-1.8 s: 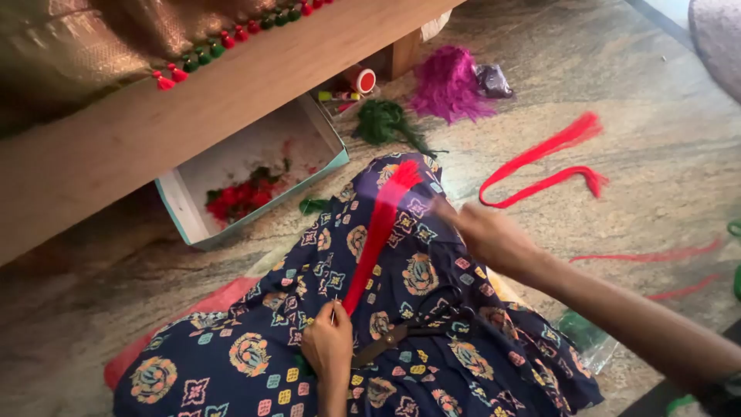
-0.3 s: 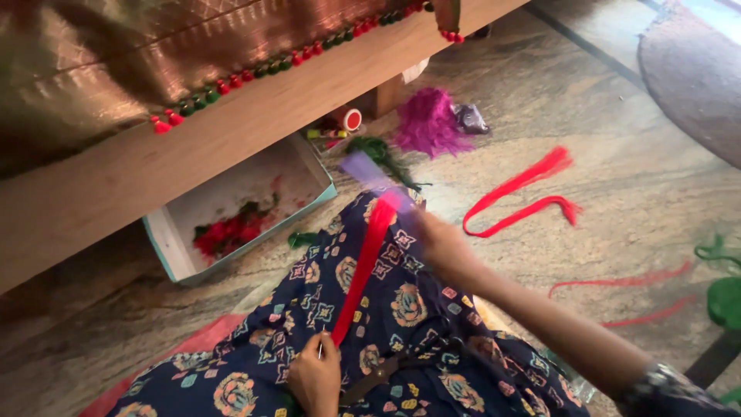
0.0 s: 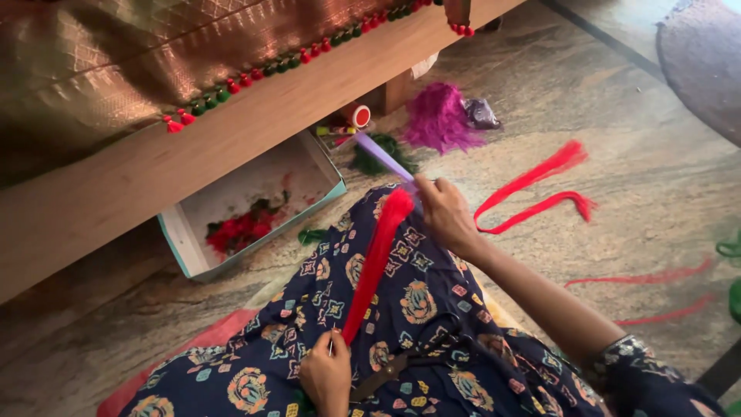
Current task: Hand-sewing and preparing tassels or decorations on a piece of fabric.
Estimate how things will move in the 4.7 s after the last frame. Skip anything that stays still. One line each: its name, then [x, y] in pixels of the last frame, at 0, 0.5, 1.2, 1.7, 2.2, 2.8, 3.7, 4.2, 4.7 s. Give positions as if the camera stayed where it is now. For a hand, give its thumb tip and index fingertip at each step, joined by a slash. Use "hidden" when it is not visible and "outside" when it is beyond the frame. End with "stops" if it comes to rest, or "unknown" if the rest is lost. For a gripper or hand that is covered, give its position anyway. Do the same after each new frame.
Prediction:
purple comb: [399, 170] [400, 183] [416, 180] [405, 223] [434, 180] [418, 246] [416, 260] [404, 274] [421, 249]
right hand: [414, 203]/[416, 200] [414, 211]/[410, 194] [434, 202]/[425, 192] [444, 218]/[426, 210] [452, 206]/[442, 198] [455, 233]/[429, 232] [455, 254]/[436, 249] [443, 276]/[418, 270] [465, 252]/[444, 246]

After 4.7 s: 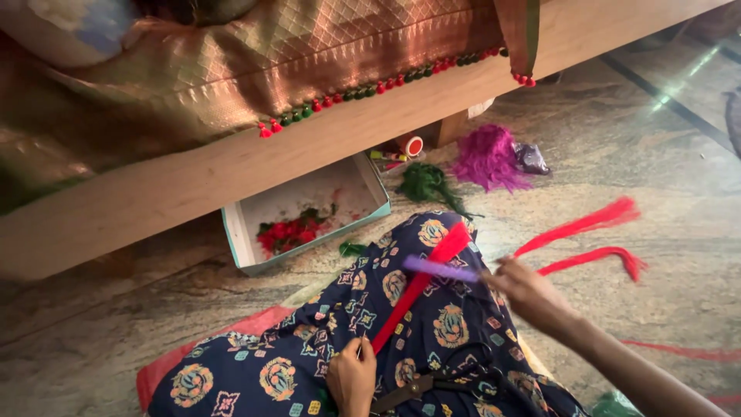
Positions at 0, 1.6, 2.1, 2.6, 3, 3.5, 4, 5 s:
red silk thread bundle: [418, 284] [438, 297] [433, 299] [396, 288] [431, 275] [422, 232] [491, 230] [434, 201]
purple comb: [457, 273] hidden hidden hidden hidden hidden hidden outside
sewing needle: hidden hidden [377, 250] [368, 133] [375, 120] [419, 68] [455, 53] [420, 9]
left hand: [365, 337]/[364, 347] [375, 321]/[381, 315] [378, 274]/[385, 257] [370, 169]/[384, 159] [380, 172]/[384, 166] [430, 290]/[427, 303] [377, 214]/[381, 196] [415, 83]/[411, 83]

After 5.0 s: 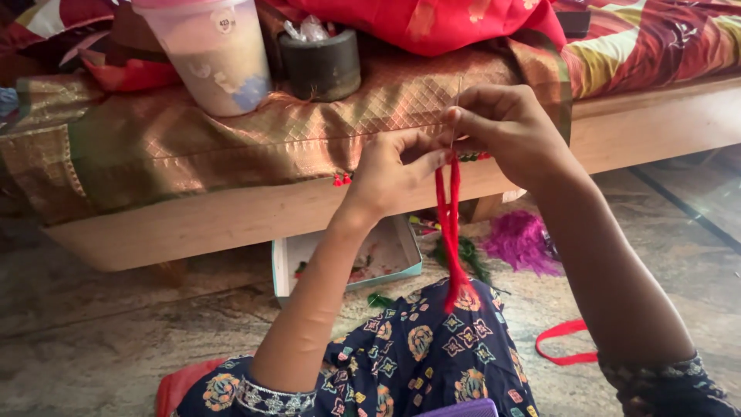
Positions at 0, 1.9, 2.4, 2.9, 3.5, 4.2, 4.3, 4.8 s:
red silk thread bundle: [452, 232] [432, 250] [500, 243] [473, 320] [461, 328] [453, 328] [448, 326] [446, 328]
purple comb: [461, 410] hidden hidden [465, 363] [436, 324] [461, 318] [489, 301] [476, 310]
sewing needle: [456, 114] [440, 166] [489, 152] [444, 246] [410, 318] [397, 342] [397, 343] [393, 348]
left hand: [448, 154]/[445, 154] [438, 169]/[444, 163] [488, 178]/[498, 177] [429, 311]/[433, 316] [410, 325]/[414, 324] [403, 335]/[401, 330] [402, 335]/[400, 332] [397, 340]/[396, 340]
right hand: [454, 111]/[446, 114] [414, 340]/[415, 340] unknown

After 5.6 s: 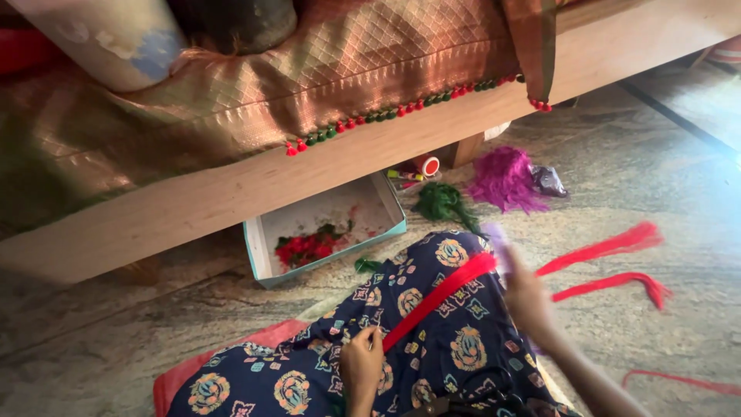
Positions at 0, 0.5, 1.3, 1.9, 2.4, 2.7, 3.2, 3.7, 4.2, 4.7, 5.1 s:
red silk thread bundle: [438, 297] [434, 296] [435, 289] [434, 292] [428, 290] [428, 289] [432, 290] [428, 293] [438, 303] [429, 312] [443, 305]
purple comb: [500, 250] [477, 270] [486, 240] [500, 229] [467, 291] [465, 257] [508, 241] [469, 280] [472, 274] [499, 280] hidden
sewing needle: [373, 338] hidden hidden hidden hidden hidden hidden hidden hidden [367, 336] [366, 324]
left hand: [378, 328]/[377, 329] [377, 325]/[376, 328] [376, 329]/[375, 330] [368, 334]/[367, 340] [370, 334]/[366, 327] [370, 335]/[365, 326] [372, 339]/[366, 327] [372, 343]/[365, 329] [374, 347]/[369, 333] [370, 344]/[365, 329] [374, 333]/[367, 319]
right hand: [491, 288]/[495, 250] [499, 297]/[475, 266] [503, 271]/[491, 239] [508, 263]/[500, 230] [475, 306]/[454, 282] [477, 295]/[470, 268] [508, 265]/[505, 253] [498, 290]/[474, 267] [488, 279]/[483, 265] [502, 284]/[497, 270] [463, 360]/[460, 363]

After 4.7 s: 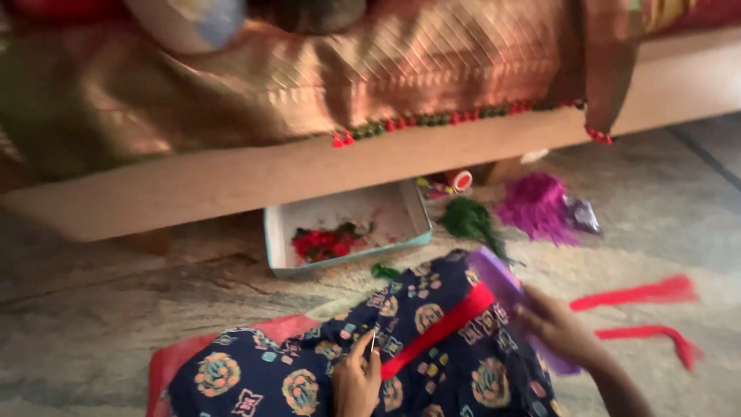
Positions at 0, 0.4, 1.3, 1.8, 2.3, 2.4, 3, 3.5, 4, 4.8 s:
red silk thread bundle: [440, 329] [457, 325] [439, 303] [388, 239] [365, 220] [365, 227] [366, 239] [358, 236] [362, 246] [348, 242]
sewing needle: [373, 344] [375, 331] hidden hidden hidden hidden [341, 181] [341, 183] [341, 187] hidden
left hand: [375, 353]/[372, 337] [383, 342]/[377, 327] [340, 220]/[345, 226] [333, 167]/[336, 172] [332, 175]/[337, 176] [331, 176]/[335, 177] [330, 174]/[335, 177] [334, 172]/[338, 177] [332, 174]/[337, 181] [334, 170]/[341, 172]
right hand: [520, 311]/[516, 296] [472, 386]/[468, 388] [395, 231]/[387, 237] [365, 206]/[362, 203] [351, 192]/[347, 191] [348, 190]/[344, 189] [350, 188]/[347, 187] [349, 182]/[347, 181] [348, 192]/[344, 188] [336, 180]/[337, 172]

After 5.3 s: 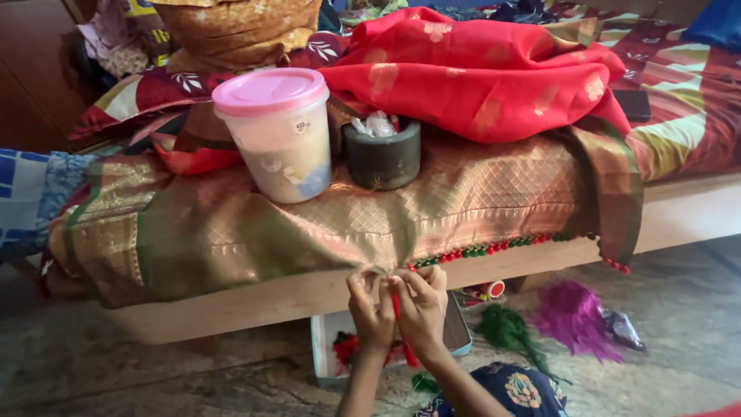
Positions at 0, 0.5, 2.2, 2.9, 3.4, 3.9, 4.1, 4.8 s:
red silk thread bundle: [399, 319] [400, 345] [402, 195] [400, 187] [425, 360] [389, 337] [402, 340] [410, 306]
left hand: [378, 277]/[371, 270] [394, 281]/[402, 278] [382, 280]/[398, 281] [386, 283]/[393, 275] [377, 282]/[366, 288] [382, 276]/[371, 286] [383, 276]/[372, 288] [392, 272]/[392, 257]
right hand: [396, 279]/[397, 273] [399, 263]/[396, 257] [428, 69]/[425, 77] unknown

